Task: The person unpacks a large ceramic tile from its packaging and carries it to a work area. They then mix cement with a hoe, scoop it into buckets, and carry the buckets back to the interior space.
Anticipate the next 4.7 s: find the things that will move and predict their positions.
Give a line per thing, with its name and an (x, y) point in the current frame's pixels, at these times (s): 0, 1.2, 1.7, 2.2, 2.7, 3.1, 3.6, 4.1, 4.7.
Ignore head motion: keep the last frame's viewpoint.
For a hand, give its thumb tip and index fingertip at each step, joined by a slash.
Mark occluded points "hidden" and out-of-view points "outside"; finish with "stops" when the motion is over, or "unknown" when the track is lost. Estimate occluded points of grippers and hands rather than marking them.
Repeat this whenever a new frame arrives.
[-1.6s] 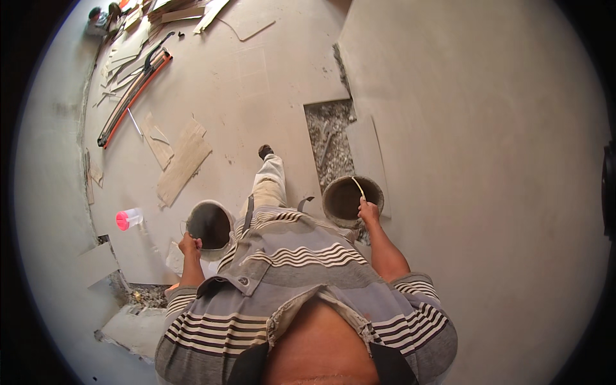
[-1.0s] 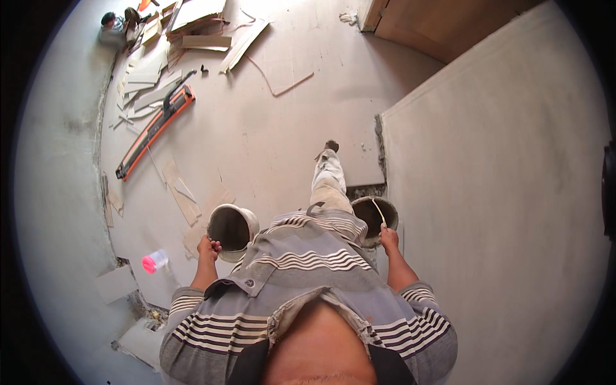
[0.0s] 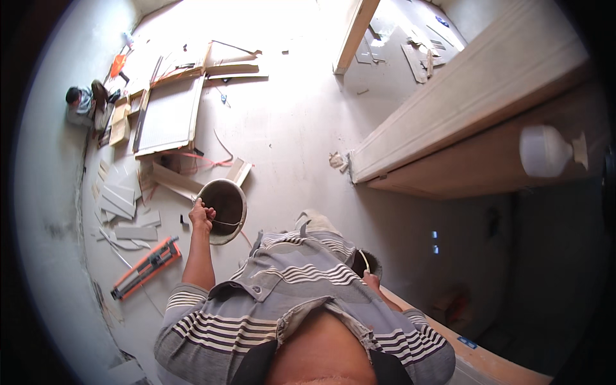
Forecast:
gray bucket with wire handle: (220, 211) (221, 54) (218, 5) outside outside outside outside outside outside
gray bucket with yellow handle: (365, 265) (329, 54) (310, 17) outside outside outside outside outside outside
left hand: (197, 199)/(202, 204) (201, 48)/(204, 50) (203, 6)/(206, 9) outside outside outside outside outside outside
right hand: (364, 273)/(363, 279) (334, 53)/(331, 60) (316, 14)/(315, 17) outside outside outside outside outside outside

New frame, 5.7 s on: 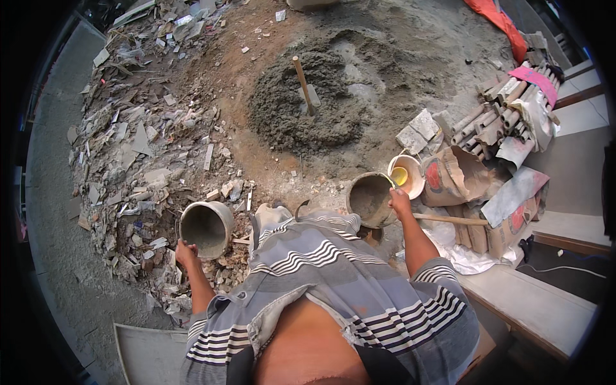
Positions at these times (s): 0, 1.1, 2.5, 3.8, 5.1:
gray bucket with wire handle: (206, 229) (215, 53) (261, 45) stops
gray bucket with yellow handle: (372, 199) (351, 145) (296, 40) stops
wooden-handled hoe: (304, 87) (304, 87) hidden (299, 92) (290, 84)
left hand: (179, 238)/(185, 241) (200, 30)/(196, 38) (246, 57)/(244, 57) (222, 67)/(222, 67) (265, 72)/(267, 72)
right hand: (391, 188)/(390, 194) (367, 127)/(366, 134) (302, 29)/(303, 29) (295, 84)/(297, 93) (294, 91)/(293, 93)

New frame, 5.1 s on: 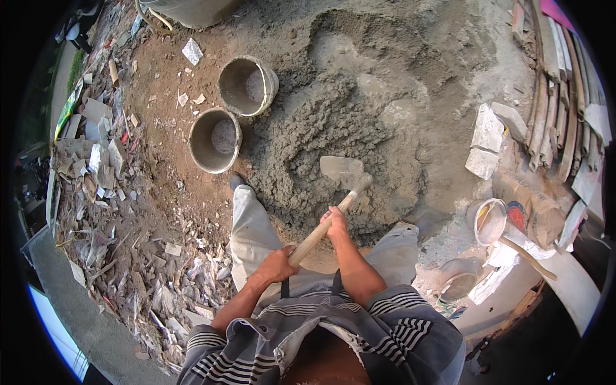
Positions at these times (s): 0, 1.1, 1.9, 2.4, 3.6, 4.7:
wooden-handled hoe: (329, 219) (292, 190) (199, 160) (292, 120) (351, 174) (209, 157)
left hand: (302, 270)/(296, 249) (305, 228)/(307, 235) (258, 248)/(249, 233) (300, 218)/(291, 208) (348, 238)/(344, 239) (242, 252)/(234, 240)
right hand: (332, 206)/(332, 209) (316, 156)/(319, 156) (232, 140)/(241, 134) (292, 130)/(299, 126) (340, 170)/(341, 171) (234, 141)/(240, 137)

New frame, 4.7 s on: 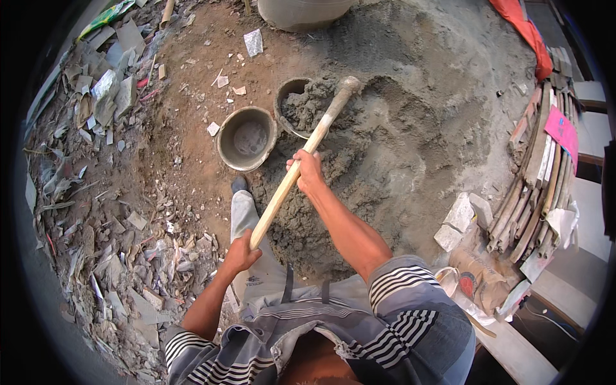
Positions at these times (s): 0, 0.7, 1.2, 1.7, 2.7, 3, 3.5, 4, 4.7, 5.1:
wooden-handled hoe: (302, 160) (396, 194) (352, 245) (335, 219) (358, 197) (404, 194) (347, 245) (350, 241) (235, 183) (396, 223)
left hand: (260, 253)/(254, 239) (365, 245)/(360, 235) (350, 283)/(342, 281) (330, 269)/(322, 267) (298, 255)/(294, 246) (374, 233)/(370, 229) (337, 288)/(333, 287) (341, 287)/(330, 284) (163, 248)/(161, 240) (333, 271)/(329, 260)
right hand: (298, 152)/(302, 152) (402, 179)/(401, 181) (345, 229)/(344, 230) (339, 188)/(341, 190) (361, 186)/(362, 187) (399, 188)/(402, 189) (339, 237)/(341, 238) (359, 211)/(355, 214) (237, 175)/(240, 172) (412, 206)/(412, 207)

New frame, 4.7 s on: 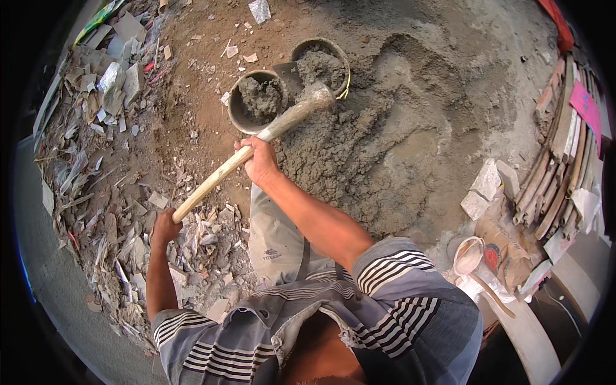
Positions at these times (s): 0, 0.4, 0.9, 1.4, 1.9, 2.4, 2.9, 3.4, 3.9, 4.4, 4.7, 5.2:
wooden-handled hoe: (250, 150) (421, 187) (365, 235) (370, 210) (258, 169) (380, 196) (388, 200) (385, 192) (395, 193) (408, 189) stops
left hand: (181, 225)/(179, 216) (357, 239)/(352, 226) (365, 265)/(355, 266) (345, 275)/(332, 266) (179, 233)/(175, 227) (336, 254)/(325, 242) (230, 161)/(228, 163) (175, 185)/(176, 192) (157, 131)/(157, 136) (178, 63)/(176, 65) (185, 10)/(185, 13) (193, 26)/(192, 26)
right hand: (251, 141)/(254, 138) (439, 169)/(439, 170) (359, 220)/(358, 222) (382, 173)/(383, 176) (252, 163)/(256, 161) (374, 187)/(376, 188) (383, 214)/(385, 215) (378, 211)/(380, 216) (395, 209)/(403, 214) (273, 192)/(274, 196) (238, 172)/(238, 176) (255, 96)/(260, 95)

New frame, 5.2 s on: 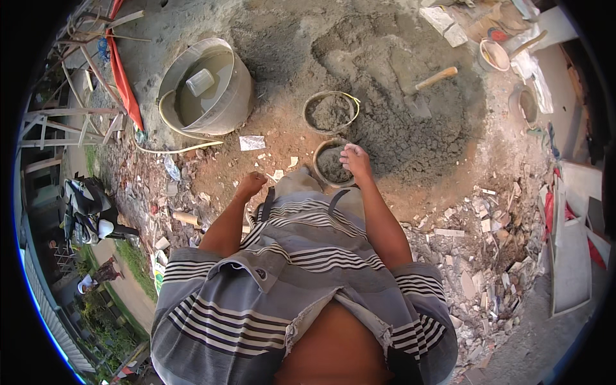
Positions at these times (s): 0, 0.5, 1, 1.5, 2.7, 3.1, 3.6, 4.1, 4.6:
gray bucket with wire handle: (333, 163) (333, 163) (333, 163) (340, 163) (366, 229) (367, 255) (401, 265) (446, 255) (498, 227)
gray bucket with yellow handle: (330, 112) (330, 112) (330, 112) (332, 113) (289, 106) (316, 124) (405, 156) (457, 143) (496, 133)
left hand: (266, 179)/(263, 182) (320, 123)/(317, 128) (357, 95)/(348, 106) (314, 101)/(318, 108) (282, 93)/(272, 95) (305, 113)/(297, 113) (395, 140)/(392, 139) (454, 130)/(453, 128) (495, 123)/(496, 120)
right hand: (350, 150)/(348, 149) (364, 202)/(363, 203) (351, 190)/(345, 191) (349, 177)/(340, 175) (369, 238)/(361, 238) (376, 273)/(368, 272) (400, 292)/(394, 286) (447, 277)/(443, 273) (503, 249)/(500, 244)

